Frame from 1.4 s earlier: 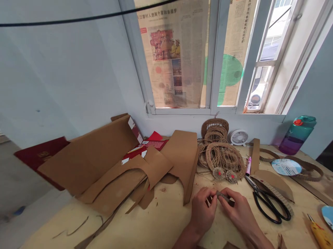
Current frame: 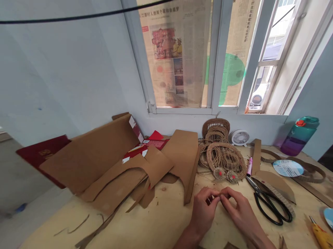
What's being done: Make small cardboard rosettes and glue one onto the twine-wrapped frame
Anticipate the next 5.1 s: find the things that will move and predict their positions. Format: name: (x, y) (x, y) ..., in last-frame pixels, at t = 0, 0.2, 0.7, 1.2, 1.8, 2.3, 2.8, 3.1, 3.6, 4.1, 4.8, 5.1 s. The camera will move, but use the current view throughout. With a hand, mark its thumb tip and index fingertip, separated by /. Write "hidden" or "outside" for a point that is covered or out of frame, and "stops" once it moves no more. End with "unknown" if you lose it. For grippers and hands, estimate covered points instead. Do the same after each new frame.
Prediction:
small fringed cardboard strip: (220, 197) (222, 197) (223, 201) (221, 207) (221, 208) (221, 207) (220, 208) (220, 206) (222, 208) (221, 206) stops
left hand: (219, 198)/(222, 198) (219, 196)/(222, 195) (217, 197)/(220, 199) (215, 201)/(217, 207) (215, 203)/(218, 208) (215, 200)/(219, 205) (215, 201)/(217, 207) (215, 200)/(218, 204) (216, 203)/(220, 207) stops

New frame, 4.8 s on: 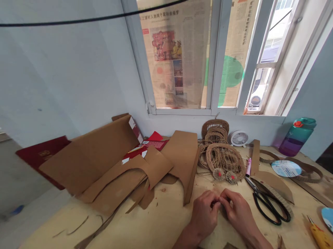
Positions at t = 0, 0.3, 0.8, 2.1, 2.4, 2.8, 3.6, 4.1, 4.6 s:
small fringed cardboard strip: (221, 206) (220, 205) (219, 203) (220, 204) (220, 204) (218, 202) stops

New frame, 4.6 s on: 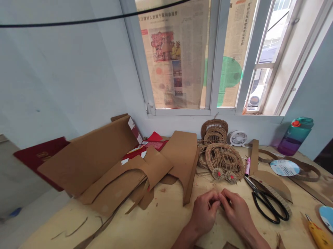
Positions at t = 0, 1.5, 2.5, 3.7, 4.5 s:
left hand: (217, 204)/(221, 209) (217, 199)/(220, 205) (214, 195)/(219, 197) (218, 203)/(222, 205) (217, 206)/(219, 210)

